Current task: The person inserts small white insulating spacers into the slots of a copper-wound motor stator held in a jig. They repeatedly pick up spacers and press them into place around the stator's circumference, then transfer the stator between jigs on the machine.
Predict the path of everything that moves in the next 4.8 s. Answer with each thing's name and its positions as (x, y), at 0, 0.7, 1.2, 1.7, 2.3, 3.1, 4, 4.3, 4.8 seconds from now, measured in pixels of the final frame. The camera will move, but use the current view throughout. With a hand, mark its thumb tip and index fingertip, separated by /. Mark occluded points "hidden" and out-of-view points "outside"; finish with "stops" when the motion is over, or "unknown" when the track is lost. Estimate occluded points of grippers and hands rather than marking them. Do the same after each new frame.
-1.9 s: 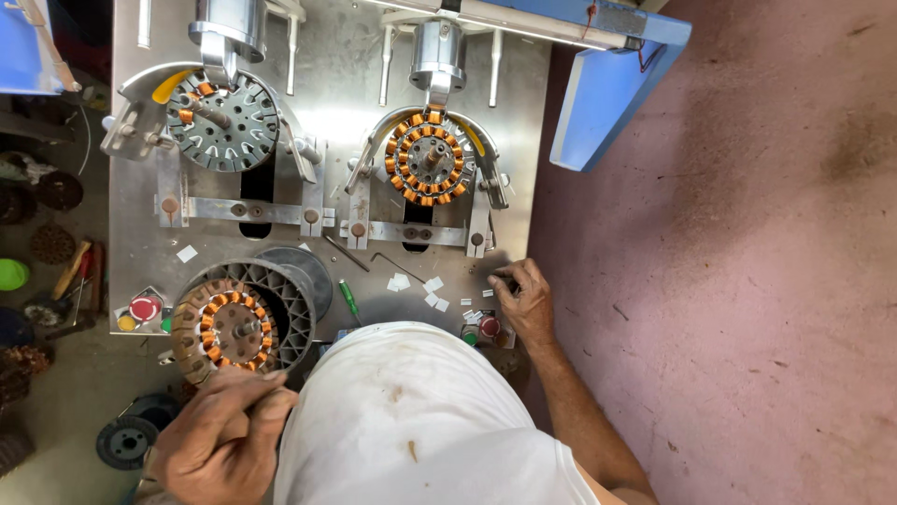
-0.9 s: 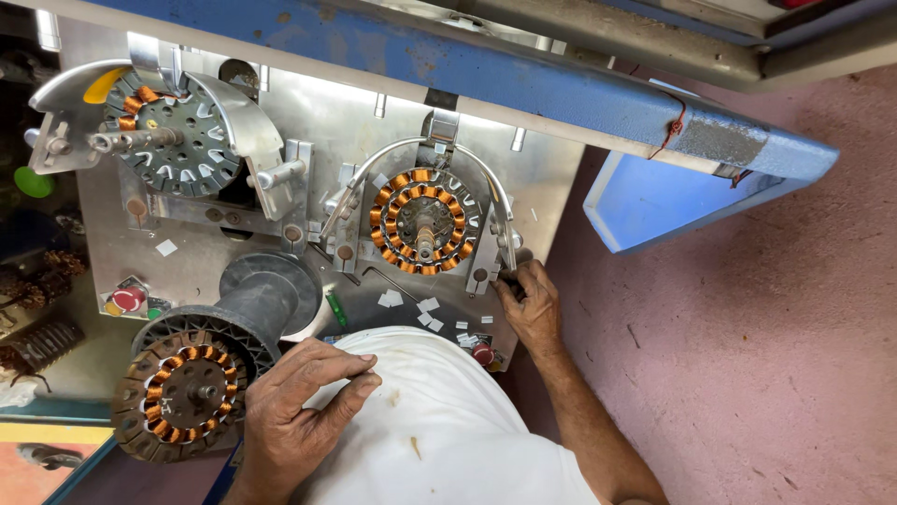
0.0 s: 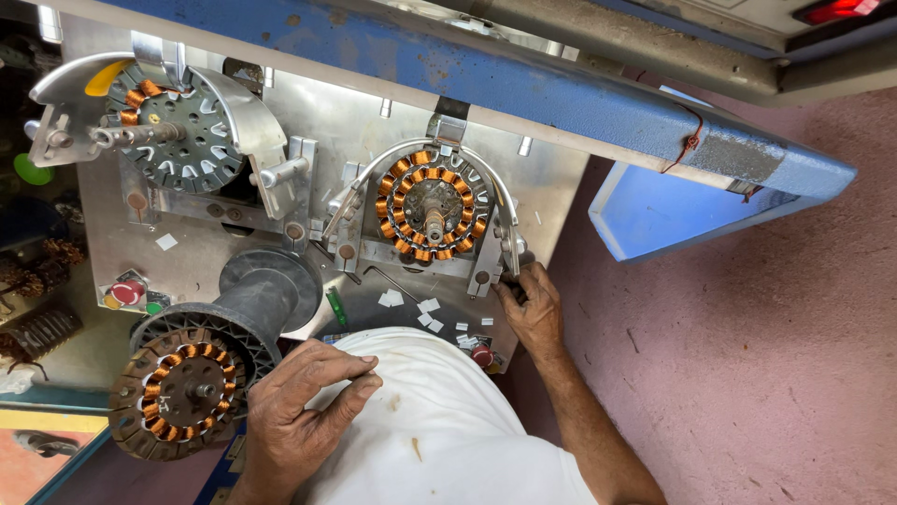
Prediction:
left hand: (376, 382)/(365, 364) (380, 391)/(369, 372) (380, 412)/(363, 394) (360, 449)/(341, 434) outside outside outside outside outside
right hand: (494, 288)/(505, 283) (495, 288)/(506, 283) (498, 289)/(508, 283) (501, 293)/(512, 284) (484, 319)/(501, 298) (334, 402)/(342, 401) (91, 471)/(92, 454) outside outside

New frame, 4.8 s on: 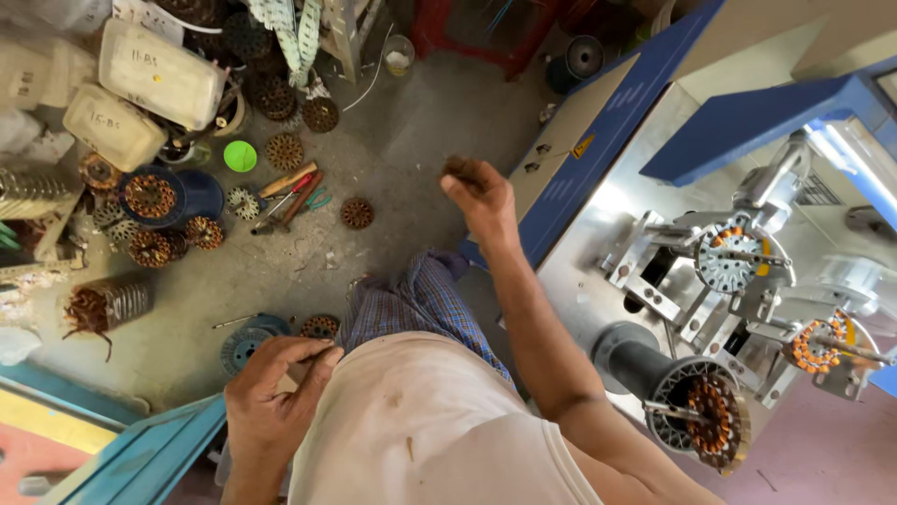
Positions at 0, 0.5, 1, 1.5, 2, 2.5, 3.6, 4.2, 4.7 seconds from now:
bunch of white spacers: hidden hidden hidden outside (495, 67) (554, 328) (488, 261) stops
left hand: (335, 354)/(320, 342) (370, 307)/(359, 299) (405, 324)/(391, 318) (395, 276)/(384, 271) (416, 237)/(413, 220) (546, 345)/(550, 332) (545, 361)/(538, 346) (543, 326)/(544, 300) (541, 318)/(541, 309)
right hand: (448, 179)/(453, 162) outside (450, 20)/outside outside (524, 56)/(520, 45) (591, 341)/(590, 331) (557, 315)/(566, 305) (544, 314)/(558, 303) (540, 318)/(544, 312)

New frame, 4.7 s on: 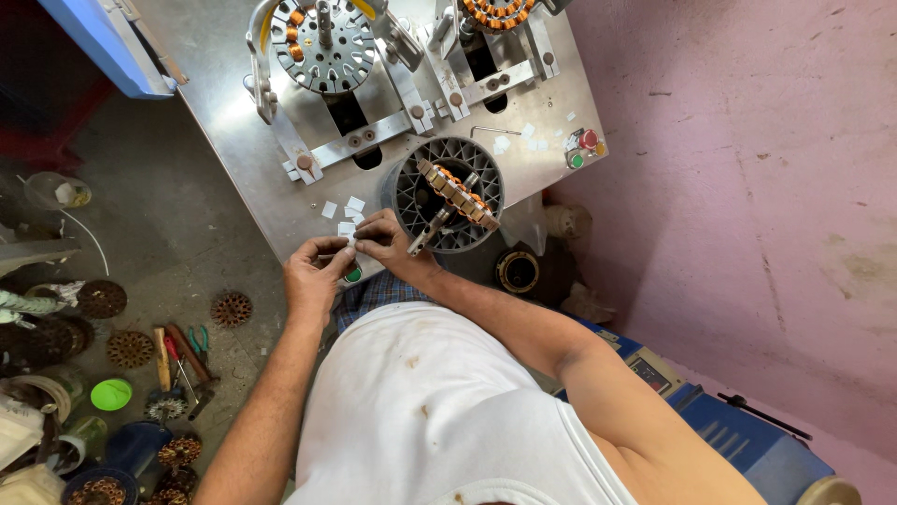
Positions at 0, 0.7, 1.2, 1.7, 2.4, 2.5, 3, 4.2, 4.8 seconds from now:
copper-wound stator with shaft: (457, 195) (457, 195) (457, 195) (380, 253) (373, 257) (373, 261) (353, 265) (387, 224) (387, 224)
small white spacer: (350, 241) (338, 328) (396, 312) (367, 247) (377, 259) (374, 261) (348, 269) hidden hidden
small white spacer: hidden hidden (281, 228) (281, 228) (281, 228) (281, 228) (281, 228) (268, 229) (326, 254)
left hand: (350, 249)/(346, 241) (334, 327)/(330, 323) (386, 314)/(379, 311) (442, 283)/(326, 225) (394, 289)/(334, 264) (376, 284)/(347, 272) (353, 286)/(336, 284) (264, 238)/(245, 234) (318, 268)/(307, 268)
right hand: (358, 244)/(358, 235) (344, 333)/(347, 314) (410, 323)/(388, 302) (378, 252)/(367, 235) (389, 256)/(374, 242) (386, 258)/(372, 246) (375, 273)/(359, 264) (444, 212)/(437, 202) (453, 238)/(444, 221)

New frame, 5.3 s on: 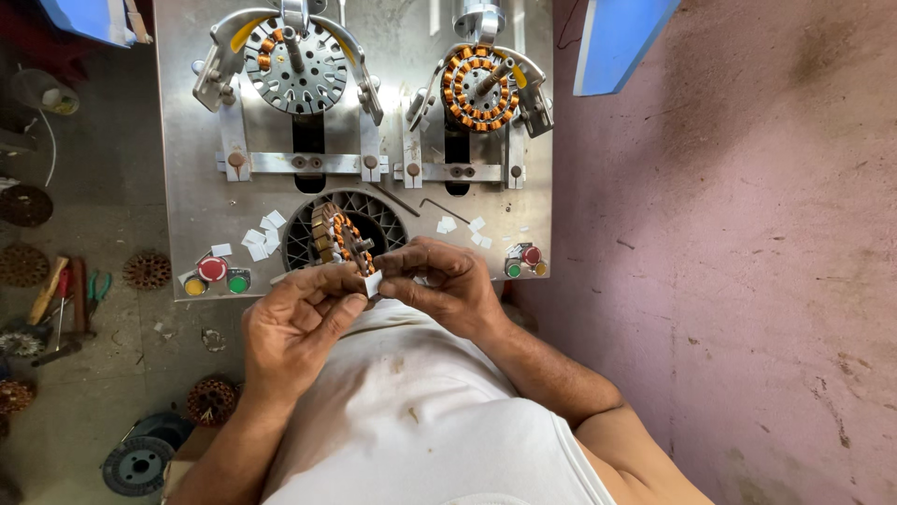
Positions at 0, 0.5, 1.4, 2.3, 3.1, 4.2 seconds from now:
copper-wound stator with shaft: (342, 243) (342, 243) (329, 260) (327, 257) (353, 253) (358, 236)
small white spacer: (373, 283) (366, 296) (327, 249) (330, 259) hidden hidden
left hand: (358, 305)/(350, 278) (355, 302)/(349, 300) (356, 317)/(286, 208) (308, 279)/(296, 267) (257, 258)/(241, 238) (356, 309)/(368, 296)
right hand: (390, 292)/(382, 269) (370, 308)/(367, 289) (329, 259)/(321, 243) (334, 267)/(331, 256) (382, 241)/(379, 233) (386, 290)/(379, 279)

